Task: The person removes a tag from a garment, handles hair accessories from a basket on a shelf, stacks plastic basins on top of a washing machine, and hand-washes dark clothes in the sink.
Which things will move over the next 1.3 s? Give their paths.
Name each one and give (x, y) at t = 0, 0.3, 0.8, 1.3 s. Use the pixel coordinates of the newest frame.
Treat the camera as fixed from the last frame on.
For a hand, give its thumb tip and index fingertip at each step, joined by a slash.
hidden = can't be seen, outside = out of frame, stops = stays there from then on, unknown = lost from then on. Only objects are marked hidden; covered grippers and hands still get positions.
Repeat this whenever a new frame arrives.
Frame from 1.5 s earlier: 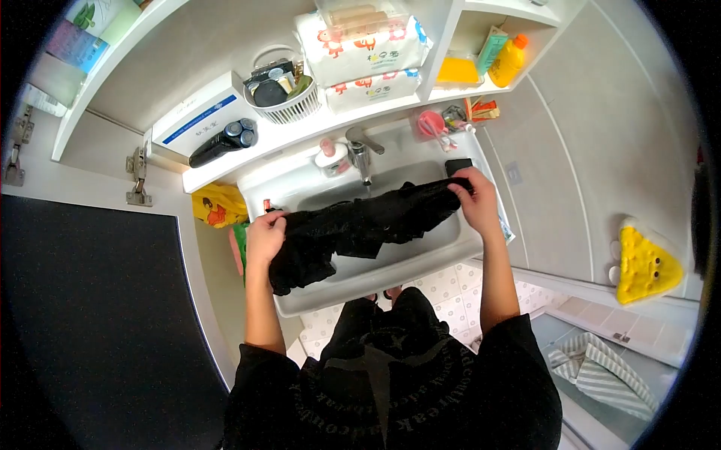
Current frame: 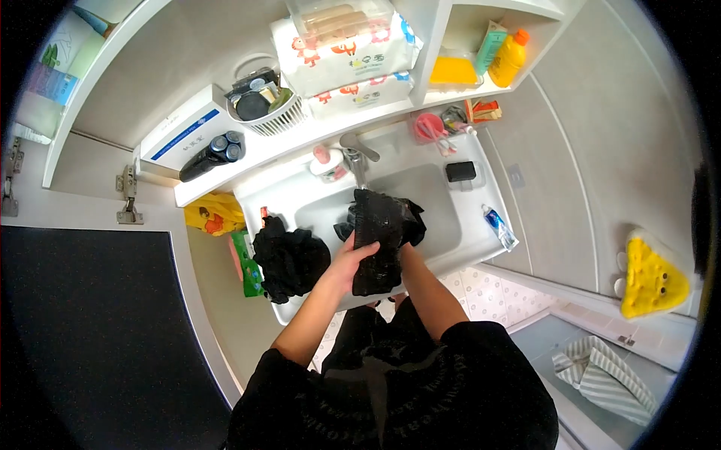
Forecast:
wet black garment: (379, 234) (354, 237) (360, 222) (370, 217)
left hand: (378, 245)/(374, 225) (338, 239)/(351, 233) (338, 215)/(358, 220) (350, 215)/(359, 212)
right hand: (402, 205)/(374, 203) (379, 210)/(356, 209) (368, 239)/(365, 230) (395, 226)/(411, 212)

